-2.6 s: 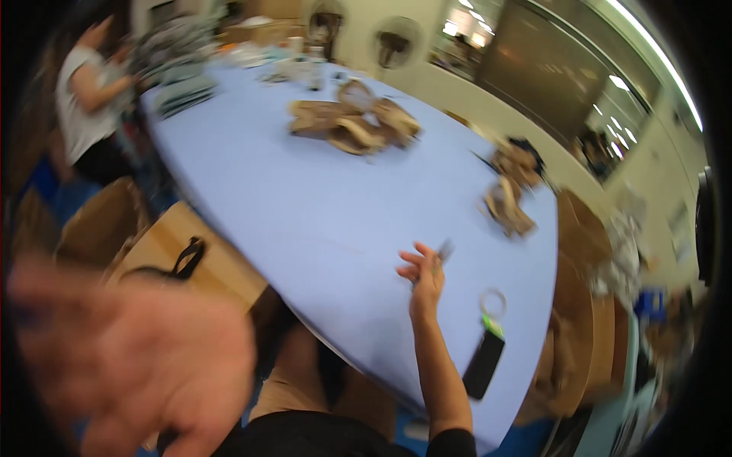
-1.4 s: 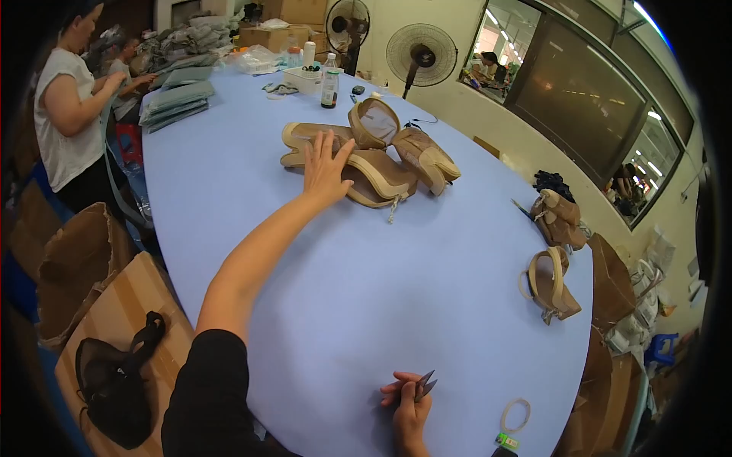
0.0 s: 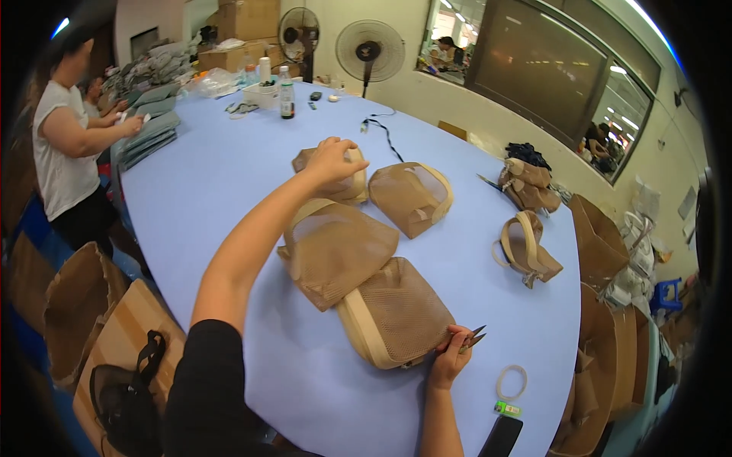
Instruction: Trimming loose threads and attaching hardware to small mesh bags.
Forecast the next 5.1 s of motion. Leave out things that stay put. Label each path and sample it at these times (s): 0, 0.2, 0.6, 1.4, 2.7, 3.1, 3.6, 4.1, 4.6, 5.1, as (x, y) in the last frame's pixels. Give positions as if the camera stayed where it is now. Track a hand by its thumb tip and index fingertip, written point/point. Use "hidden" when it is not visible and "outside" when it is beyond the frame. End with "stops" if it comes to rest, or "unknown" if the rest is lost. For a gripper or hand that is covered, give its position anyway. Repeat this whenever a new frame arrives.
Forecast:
thread snips: (470, 338) (467, 341) (459, 335) hidden hidden (576, 327) (468, 436) (479, 441) stops
tan mesh zipper bag: (395, 313) (396, 312) (400, 318) (374, 341) stops
tan mesh zipper bag: (334, 177) (374, 238) stops
tan mesh zipper bag: (409, 197) (415, 199) (413, 209) (457, 283) stops
tan mesh zipper bag: (527, 248) (527, 248) (527, 248) (527, 248) (531, 234) (576, 242) (421, 405) (417, 407) (422, 413) (417, 413)
left hand: (366, 162)/(355, 145) (417, 176)/(391, 156) (404, 227)/(395, 216) (322, 422)/(347, 414) (342, 422)/(363, 417) (349, 410)/(370, 402) (373, 437)/(374, 407) (366, 426)/(371, 413) (364, 425)/(371, 420) (366, 448)/(359, 418)
right hand: (464, 331)/(450, 329) (461, 332)/(448, 330) (453, 328)/(440, 326) (461, 310)/(448, 303) (542, 247)/(546, 240) (591, 309)/(587, 289) (456, 433)/(449, 423) (468, 441)/(468, 425) (466, 439)/(455, 430) (464, 440)/(454, 433)

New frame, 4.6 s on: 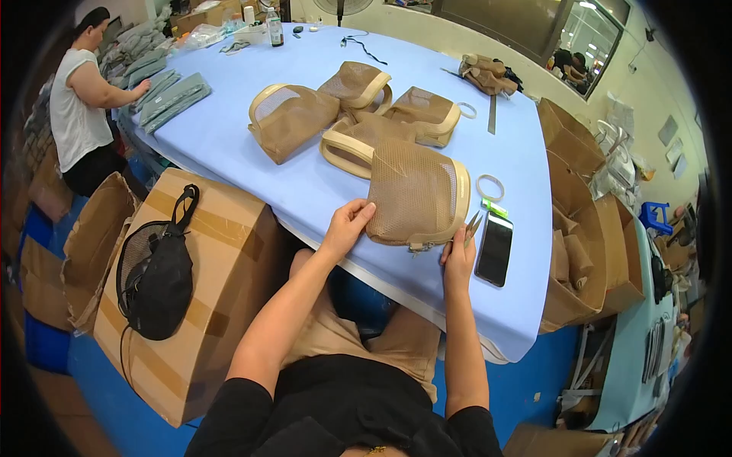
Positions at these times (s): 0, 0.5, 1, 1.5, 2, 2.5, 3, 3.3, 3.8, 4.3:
tan mesh zipper bag: (416, 194) (413, 201) (411, 199) (416, 207) (415, 209) (407, 212) (406, 213) (396, 210) (404, 202) (377, 155)
left hand: (371, 206)/(377, 209) (377, 225)/(366, 198) (379, 187)/(379, 178) (342, 206)/(344, 195) (345, 179)/(343, 176) (362, 222)/(357, 209) (364, 220)/(355, 213) (342, 260)/(353, 225) (361, 230)/(385, 204) (323, 181)/(346, 175)

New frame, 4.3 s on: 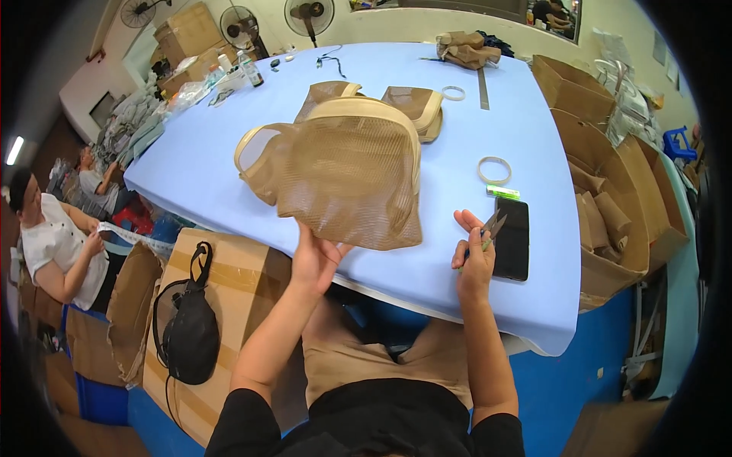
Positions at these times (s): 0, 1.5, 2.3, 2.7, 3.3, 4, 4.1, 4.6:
thread snips: (489, 231) (472, 229) (462, 236) (464, 234) (458, 233) (459, 243) (461, 242) (485, 227)
tan mesh zipper bag: (350, 175) (387, 213) (385, 213) (383, 217) (388, 221) (389, 210) (389, 210) (408, 212)
left hand: (305, 215)/(330, 202) (315, 238)/(317, 227) (414, 271)/(410, 264) (421, 283)/(414, 285) (417, 252)/(415, 260) (424, 241)/(423, 240) (429, 249)/(424, 235) (431, 266)/(427, 234)
right hand: (478, 227)/(465, 214) (447, 233)/(451, 242) (440, 238)/(446, 249) (445, 236)/(447, 244) (437, 236)/(443, 243) (436, 242)/(440, 242) (438, 240)/(441, 242) (467, 232)/(463, 238)

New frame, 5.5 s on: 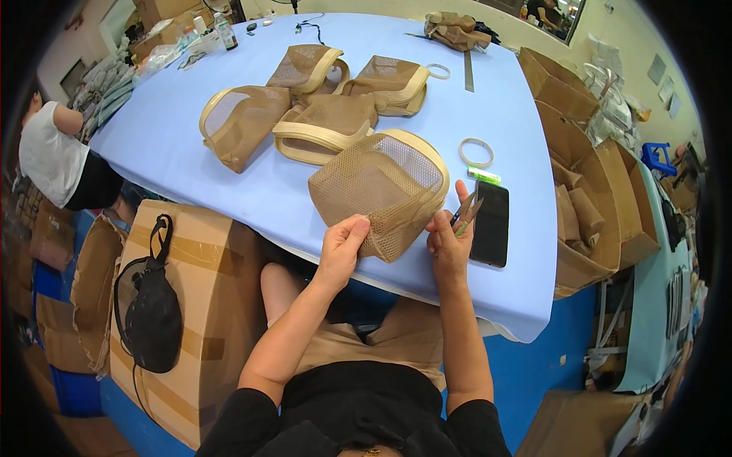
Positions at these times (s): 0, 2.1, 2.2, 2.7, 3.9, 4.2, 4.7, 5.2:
thread snips: (467, 213) (444, 215) (444, 216) (444, 204) (422, 205) (431, 206) (414, 191) (410, 192)
tan mesh zipper bag: (379, 193) (364, 195) (367, 194) (366, 183) (367, 175) (364, 176) (358, 172) (358, 173)
left hand: (365, 219)/(376, 231) (352, 254)/(335, 203) (351, 253)/(335, 200) (357, 229)/(344, 207) (376, 178)/(380, 191) (368, 179)/(373, 193) (340, 171)/(347, 182) (340, 170)/(347, 181)
right hand: (440, 209)/(446, 193) (418, 218)/(422, 223) (418, 219)/(421, 224) (417, 206)/(418, 210) (401, 203)/(414, 199) (407, 200)/(424, 192) stops

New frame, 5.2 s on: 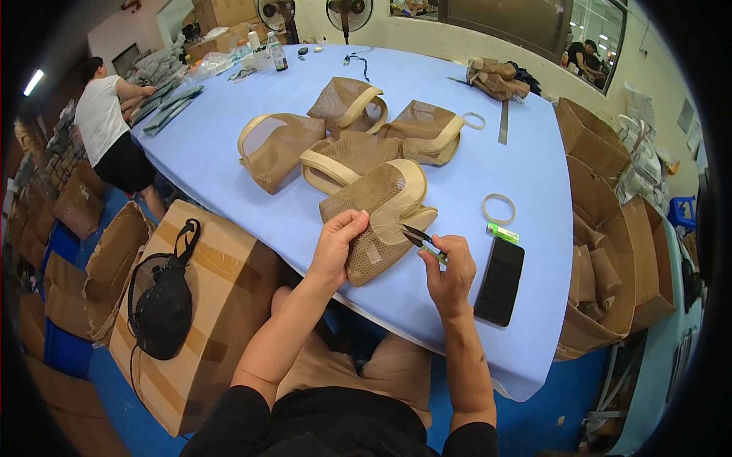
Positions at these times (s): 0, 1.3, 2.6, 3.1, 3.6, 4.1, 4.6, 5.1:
left hand: (362, 212)/(367, 224) (381, 218)/(387, 230) (389, 226)/(399, 221) (386, 225)/(396, 220) (387, 227)/(395, 222) (384, 226)/(392, 220) (387, 227)/(396, 222) (389, 227)/(400, 226)

